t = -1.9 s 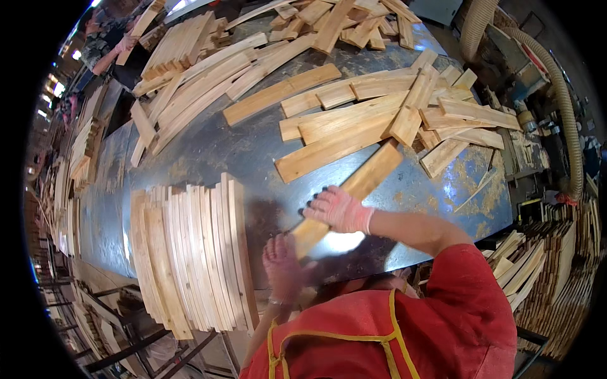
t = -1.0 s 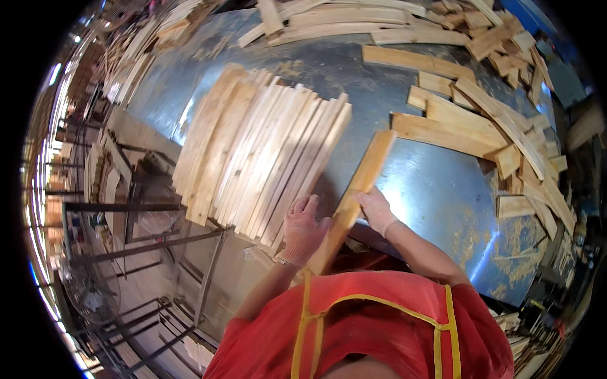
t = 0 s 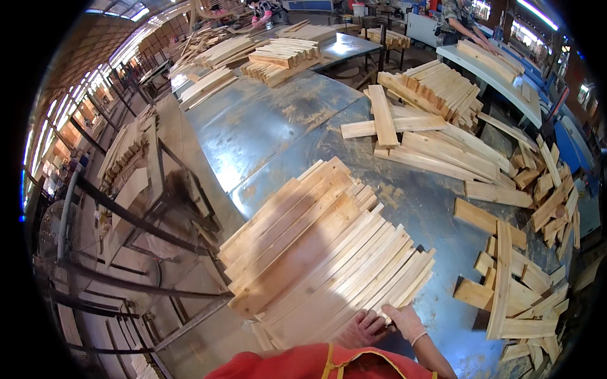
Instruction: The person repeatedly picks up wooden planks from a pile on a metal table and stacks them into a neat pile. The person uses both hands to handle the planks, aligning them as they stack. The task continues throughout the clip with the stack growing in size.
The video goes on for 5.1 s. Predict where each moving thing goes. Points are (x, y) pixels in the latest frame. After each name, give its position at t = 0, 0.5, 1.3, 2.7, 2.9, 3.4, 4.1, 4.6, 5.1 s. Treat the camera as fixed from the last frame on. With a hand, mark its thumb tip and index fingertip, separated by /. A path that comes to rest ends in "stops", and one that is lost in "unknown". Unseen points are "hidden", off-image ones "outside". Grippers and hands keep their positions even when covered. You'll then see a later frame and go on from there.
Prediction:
golden wooden plank: (400, 294) (320, 214) (309, 225) (309, 225) (309, 225) (309, 225) (309, 225) hidden hidden
knotty pale wooden plank: (484, 298) (484, 298) (484, 298) (319, 232) (311, 239) (311, 239) (311, 239) (311, 239) hidden
tan wooden plank: (505, 288) (505, 288) (505, 288) (505, 288) (505, 288) (415, 310) (368, 253) (307, 245) (307, 245)
long pale wooden plank: hidden hidden hidden (499, 267) (499, 267) (499, 267) (430, 234) (376, 250) (314, 248)
left hand: (352, 313)/(363, 302) (296, 250)/(305, 235) (421, 307)/(417, 278) (302, 261)/(301, 238) (295, 259)/(296, 237) (396, 325)/(411, 298) (341, 293)/(345, 269) (262, 275)/(251, 262) (236, 265)/(250, 273)
right hand: (384, 308)/(402, 303) (312, 228)/(327, 216) (502, 343)/(507, 346) (325, 252)/(326, 241) (414, 281)/(428, 256) (456, 275)/(464, 250) (446, 307)/(456, 273) (368, 281)/(384, 262) (402, 269)/(418, 255)

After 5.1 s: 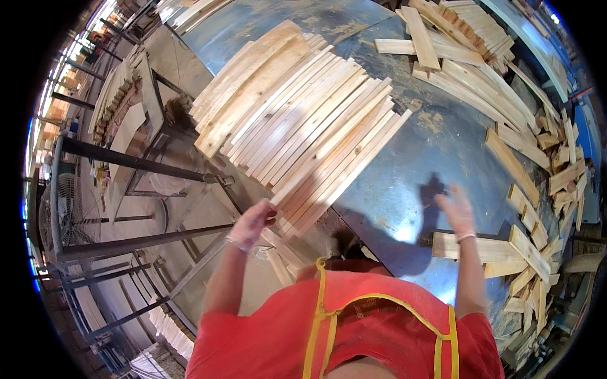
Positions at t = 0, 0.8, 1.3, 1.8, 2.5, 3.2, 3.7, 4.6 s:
pale wooden plank: (476, 249) (435, 224) (352, 173) (355, 167) (364, 164) (363, 164) (363, 164) hidden
wide yellowish wooden plank: (327, 152) (291, 102) (293, 113) stops
light yellow wooden plank: hidden hidden hidden hidden (531, 244) (506, 189) (458, 200) (368, 170)
light wooden plank: hidden hidden hidden hidden hidden (489, 214) (489, 214) (467, 240)
left hand: (260, 197)/(274, 204) (249, 143)/(244, 132) (264, 172)/(276, 181) (302, 122)/(304, 118) (277, 139)/(265, 117) (343, 203)/(352, 172) (428, 228)/(429, 225) (365, 232)/(377, 207)
right hand: (438, 198)/(451, 184) (438, 224)/(454, 215) (355, 185)/(365, 171) (347, 196)/(356, 175) (335, 185)/(368, 175) (495, 237)/(509, 222) (432, 237)/(425, 226) (466, 243)/(463, 239)

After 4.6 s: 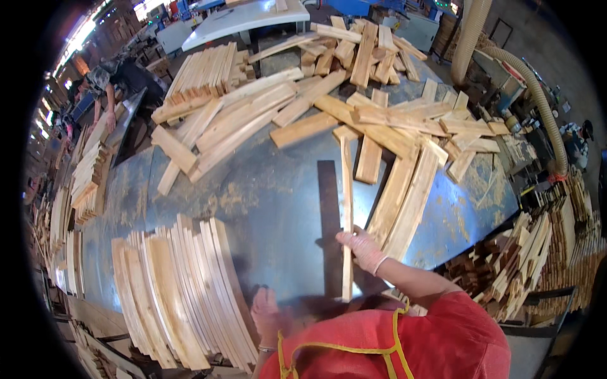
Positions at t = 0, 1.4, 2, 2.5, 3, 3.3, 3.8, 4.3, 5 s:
light wooden plank: (347, 218) (232, 290) (232, 290) hidden hidden hidden hidden hidden hidden
brown knotty wooden plank: (372, 142) (332, 223) (272, 256) (234, 280) (238, 289) (238, 289) (238, 289) hidden hidden
yellow wooden plank: hidden (452, 128) (452, 128) (405, 150) (394, 181) (311, 230) (246, 280) (240, 286) (240, 286)
honey-colored wooden plank: hidden hidden hidden hidden hidden hidden (372, 183) (387, 156) (330, 224)
long beige wooden plank: (414, 204) (414, 204) (414, 204) (414, 204) (414, 204) (414, 204) (414, 204) (414, 204) (398, 222)
left hand: (286, 309)/(269, 291) (303, 256)/(312, 246) (288, 295)/(286, 292) (256, 317)/(235, 309) (314, 297)/(293, 282) (335, 282)/(310, 271) (278, 313)/(251, 301) (275, 309)/(253, 293) (324, 270)/(325, 262)
right hand: (338, 233)/(341, 225) (346, 233)/(348, 224) (305, 264)/(303, 248) (363, 161)/(361, 138) (385, 179)/(380, 159) (314, 201)/(313, 203) (262, 297)/(259, 290) (375, 180)/(385, 157) (410, 212)/(409, 209)

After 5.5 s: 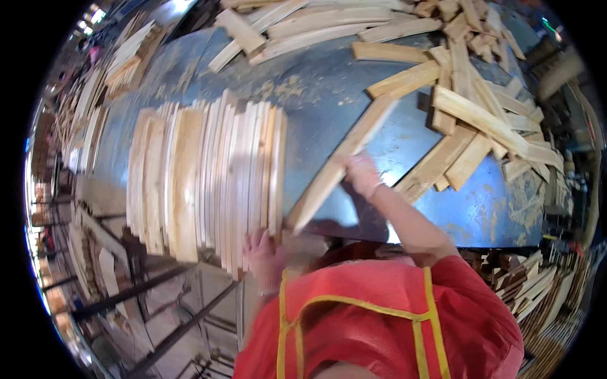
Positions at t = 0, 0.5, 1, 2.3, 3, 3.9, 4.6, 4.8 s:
honey-colored wooden plank: (278, 180) (259, 184) hidden hidden hidden hidden hidden hidden
long beige wooden plank: (341, 163) (278, 187) (278, 187) hidden hidden hidden hidden hidden
broad pale wooden plank: (479, 118) (479, 118) (439, 122) (285, 174) (280, 193) (280, 193) hidden hidden
slim beige wooden plank: (461, 76) (461, 76) (465, 60) (296, 169) (291, 191) (291, 191) hidden hidden
pair of tan wooden planks: hidden (481, 102) (481, 102) (481, 102) (417, 110) (348, 172) (296, 187) (296, 187)
pair of pale wooden planks: hidden hidden hidden (467, 86) (467, 86) (467, 86) (404, 136) (404, 130)
left hand: (279, 246)/(267, 233) (280, 227)/(265, 210) (390, 178)/(403, 175) (309, 226)/(280, 205) (366, 201)/(351, 175) (341, 250)/(323, 231) (376, 185)/(354, 155) (392, 170)/(362, 144)
right hand: (344, 170)/(343, 160) (372, 131)/(376, 116) (440, 105)/(442, 95) (294, 204)/(297, 190) (428, 132)/(436, 118) (345, 200)/(346, 188) (413, 137)/(429, 122) (403, 134)/(411, 128)

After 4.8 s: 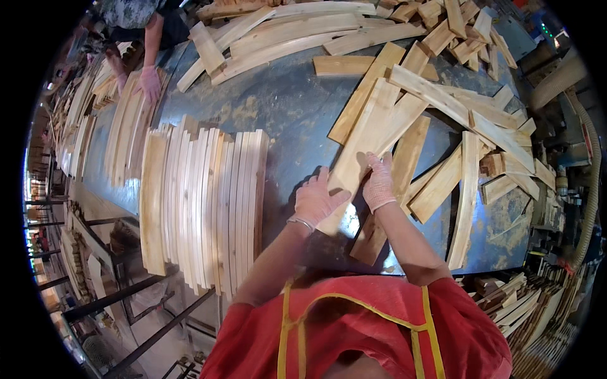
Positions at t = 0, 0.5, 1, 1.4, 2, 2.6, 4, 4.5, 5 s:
pair of pale wooden planks: (360, 156) (303, 203) (242, 228) (258, 221) (258, 221) hidden hidden hidden hidden
golden brown wooden plank: (394, 189) (394, 189) (394, 189) (396, 184) (277, 196) (263, 210) hidden hidden hidden
narrow pale wooden plank: (466, 199) (466, 199) (466, 199) (466, 199) (451, 201) (247, 200) hidden hidden hidden
cream wooden plank: hidden hidden hidden hidden (444, 152) (428, 218) (524, 320) hidden hidden
wide brown wooden plank: hidden hidden hidden hidden (370, 197) (370, 197) (401, 152) (383, 211) (280, 223)
left hand: (348, 198)/(321, 167) (305, 248)/(316, 236) (278, 265)/(262, 244) (274, 255)/(262, 234) (282, 262)/(283, 242) (249, 266)/(228, 245) (365, 206)/(366, 176) (350, 275)/(353, 260) (221, 286)/(223, 284)
right hand: (364, 158)/(375, 150) (319, 205)/(319, 191) (274, 237)/(278, 215) (372, 218)/(387, 194) (441, 213)/(461, 196) (429, 203)/(433, 197) (510, 319)/(512, 322) (423, 235)/(413, 214) (283, 225)/(285, 210)

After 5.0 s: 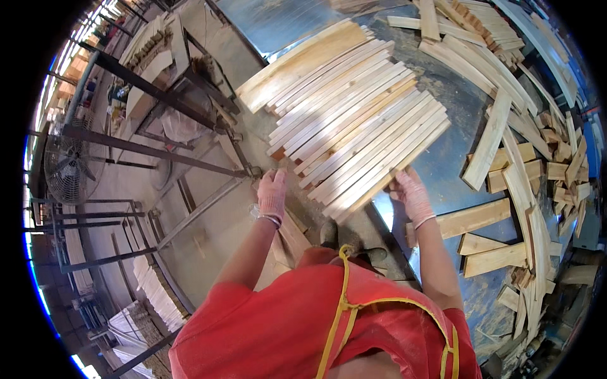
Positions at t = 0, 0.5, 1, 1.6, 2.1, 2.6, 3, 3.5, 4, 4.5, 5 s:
wide brown wooden plank: (394, 171) (393, 172) (398, 174) (392, 150) (392, 150) (392, 150) (384, 139) (376, 132) (342, 74) (327, 69) (327, 69)
left hand: (288, 170)/(285, 171) (285, 164)/(301, 165) (350, 136)/(348, 126) (321, 125)/(314, 101) (313, 103)/(311, 73) (362, 107)/(358, 100) (320, 111)/(313, 78) (290, 91)/(288, 78) (277, 77)/(281, 51) (275, 72)/(280, 43) (384, 142)/(395, 115)
right hand: (397, 174)/(400, 167) (390, 176)/(385, 175) (388, 183)/(388, 183) (329, 117)/(329, 120) (416, 83)/(426, 75) (440, 138)/(446, 141) (365, 163)/(382, 160) (360, 154)/(365, 167) (310, 93)/(316, 106) (434, 119)/(447, 124) (492, 195)/(506, 204)

